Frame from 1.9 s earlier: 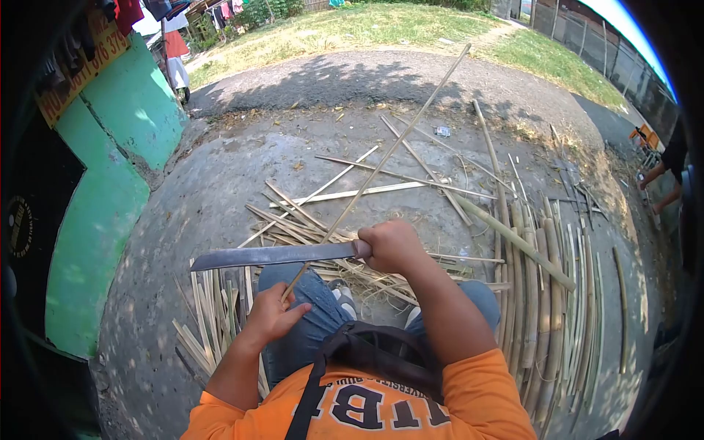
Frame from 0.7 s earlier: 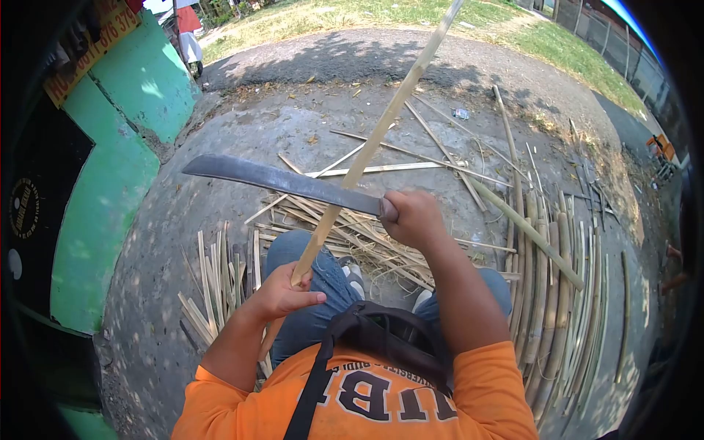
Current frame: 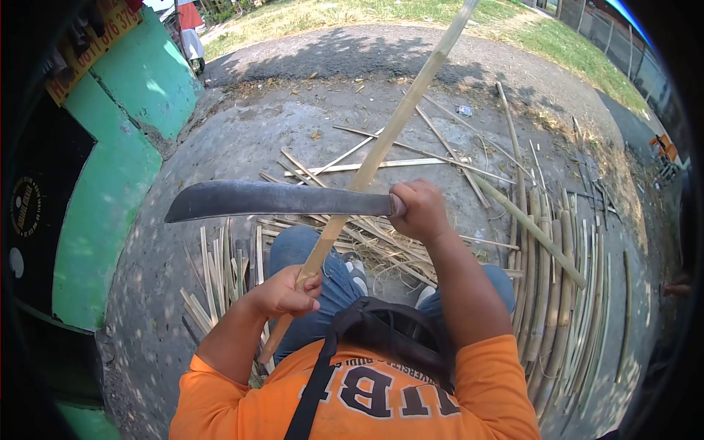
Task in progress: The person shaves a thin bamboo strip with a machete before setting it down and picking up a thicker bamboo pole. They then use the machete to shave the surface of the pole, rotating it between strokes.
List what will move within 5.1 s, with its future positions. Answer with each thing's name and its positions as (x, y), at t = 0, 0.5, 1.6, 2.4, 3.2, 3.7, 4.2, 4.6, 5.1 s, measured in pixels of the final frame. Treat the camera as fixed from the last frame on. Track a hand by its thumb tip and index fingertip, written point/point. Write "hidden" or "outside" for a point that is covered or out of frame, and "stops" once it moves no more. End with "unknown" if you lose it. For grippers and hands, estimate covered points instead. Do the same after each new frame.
machete: (295, 199) (296, 234) (296, 182) (304, 178) (295, 225) (287, 223) (281, 236) (278, 244) (276, 257)
long bamboo strip: (376, 155) (380, 154) (375, 156) (382, 161) (388, 167) (370, 160) (363, 164) stops
left hand: (316, 307)/(304, 286) (314, 307)/(303, 285) (317, 307)/(306, 285) (313, 314)/(304, 293) (329, 303)/(319, 285) (320, 302)/(310, 284) stops
right hand: (391, 208)/(394, 201) (383, 210)/(392, 208) (389, 209)/(393, 202) (394, 207)/(397, 200) (389, 218)/(393, 211) (379, 221)/(383, 214) (376, 225)/(377, 217) (370, 228)/(373, 224) (363, 236)/(367, 230)

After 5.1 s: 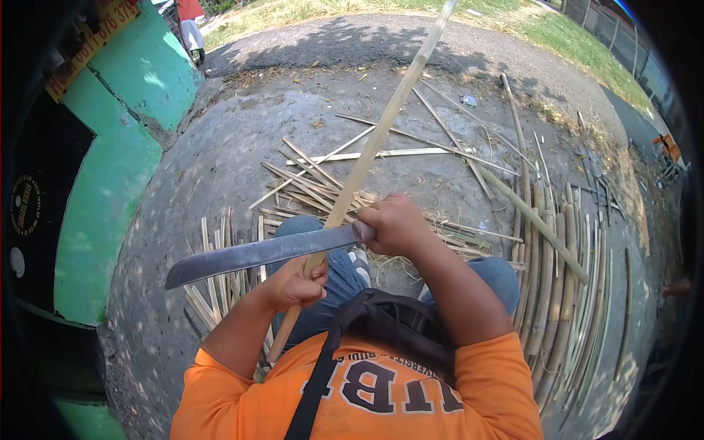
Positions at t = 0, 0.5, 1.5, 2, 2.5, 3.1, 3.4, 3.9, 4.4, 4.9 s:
machete: (279, 249) (279, 236) (281, 234) (284, 235) (286, 238) (305, 186) (289, 214) (306, 176) (315, 158) (323, 154)
left hand: (321, 294)/(311, 274) (321, 297)/(310, 277) (314, 303)/(305, 283) (314, 304)/(305, 283) (313, 303)/(305, 284) (310, 307)/(302, 286) (312, 305)/(304, 283) (310, 307)/(301, 285) (305, 309)/(297, 288) (304, 313)/(297, 292)
right hand: (368, 226)/(373, 220) (371, 222)/(375, 216) (375, 218)/(379, 212) (374, 220)/(378, 214) (371, 221)/(376, 216) (382, 205)/(389, 202) (373, 219)/(379, 214) (383, 205)/(389, 202) (391, 196)/(396, 194) (396, 191)/(401, 190)

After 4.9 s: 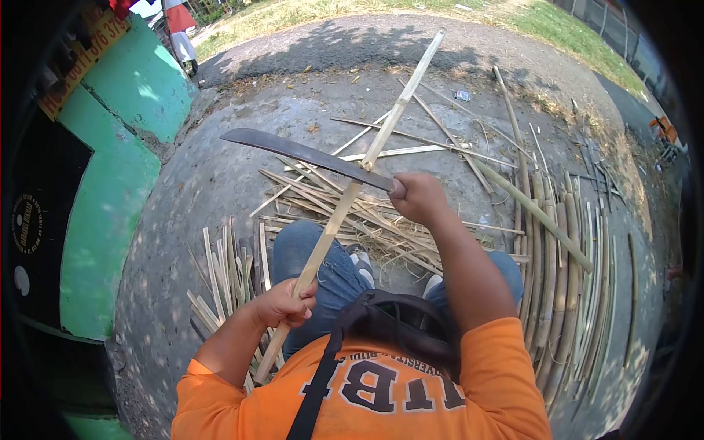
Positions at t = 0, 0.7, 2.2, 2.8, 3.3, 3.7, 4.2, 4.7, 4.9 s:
machete: (317, 158) (309, 172) (295, 225) (367, 96) (502, 88) (511, 110) (479, 98) (315, 169) (320, 187)
long bamboo strip: (366, 166) (354, 163) (380, 163) (380, 161) (415, 178) (423, 181) (417, 170) (377, 162) (364, 150)
left hand: (307, 316)/(298, 296) (293, 318)/(285, 297) (300, 326)/(293, 306) (290, 336)/(281, 316) (298, 339)/(290, 319) (308, 310)/(306, 289) (351, 265)/(339, 260) (332, 246)/(321, 252) (320, 242)/(309, 246)
right hand: (391, 191)/(396, 190) (380, 204)/(385, 200) (381, 211)/(386, 204) (409, 171)/(415, 170) (460, 135)/(450, 143) (461, 137)/(457, 147) (437, 142)/(428, 152) (389, 208)/(400, 203) (394, 211)/(398, 204)

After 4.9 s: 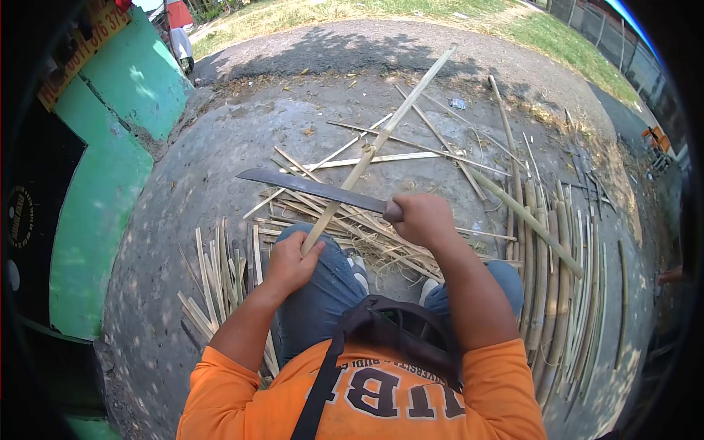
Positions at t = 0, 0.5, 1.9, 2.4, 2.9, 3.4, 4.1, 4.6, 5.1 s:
machete: (323, 190) (307, 207) (341, 147) (323, 174) (302, 216) (325, 162) (305, 200) (336, 145) (376, 123)
long bamboo strip: (368, 155) (366, 157) (370, 159) (374, 161) (373, 157) (376, 148) (382, 153) (383, 148) (391, 151)
right hand: (396, 216)/(400, 209) (380, 219)/(387, 216) (401, 192)/(407, 191) (394, 198)/(400, 197) (376, 216)/(382, 213) (395, 198)/(401, 198) (384, 208)/(389, 206) (401, 186)/(407, 187) (428, 173)/(432, 174)

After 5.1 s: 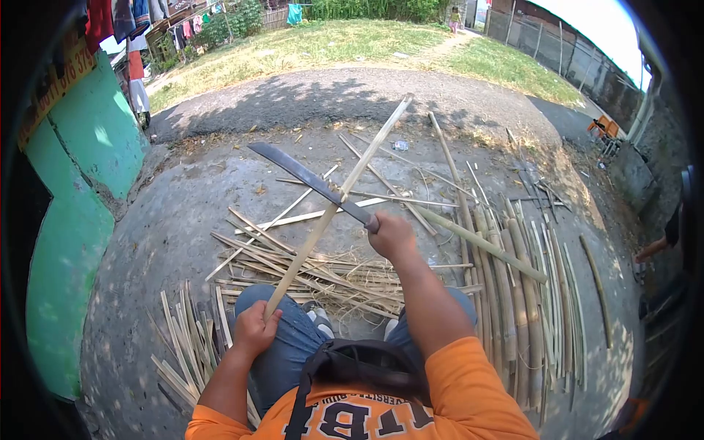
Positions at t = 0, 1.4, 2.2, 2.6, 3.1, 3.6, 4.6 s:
machete: (317, 184) (291, 211) (291, 223) (267, 304) (292, 208) (301, 205) (268, 294)
long bamboo strip: (332, 209) (307, 231) (309, 243) (301, 245) (302, 240) (307, 244) (317, 242)
left hand: (280, 311)/(270, 311) (265, 344)/(255, 346) (264, 354)/(257, 362) stops
right hand: (370, 224)/(374, 224) (356, 241)/(362, 238) (355, 252)/(355, 247) (326, 283)/(329, 281) (349, 248)/(353, 246) (357, 236)/(360, 235) (333, 277)/(335, 272)

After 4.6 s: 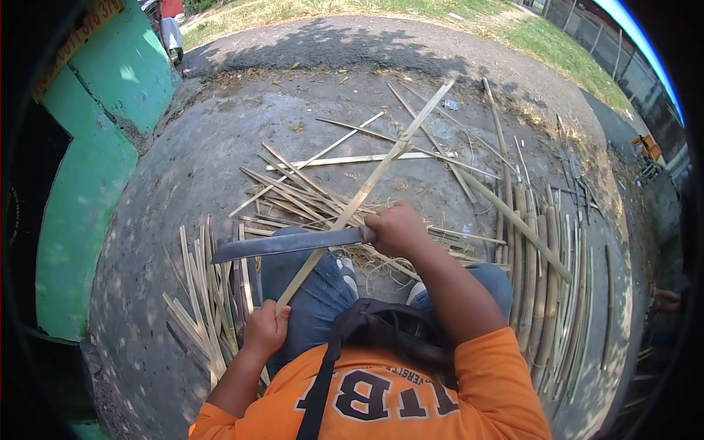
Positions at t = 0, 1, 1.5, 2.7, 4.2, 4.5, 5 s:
machete: (301, 241) (297, 220) (313, 179) (366, 127) (368, 127) (309, 210) (369, 119)
long bamboo strip: (365, 189) (352, 183) (365, 186) (350, 172) (359, 180) stops
right hand: (378, 231)/(380, 226) (375, 226)/(379, 222) (386, 211)/(390, 208) (405, 190)/(410, 188) (416, 176)/(420, 178) (385, 211)/(390, 208) (409, 179)/(414, 178)

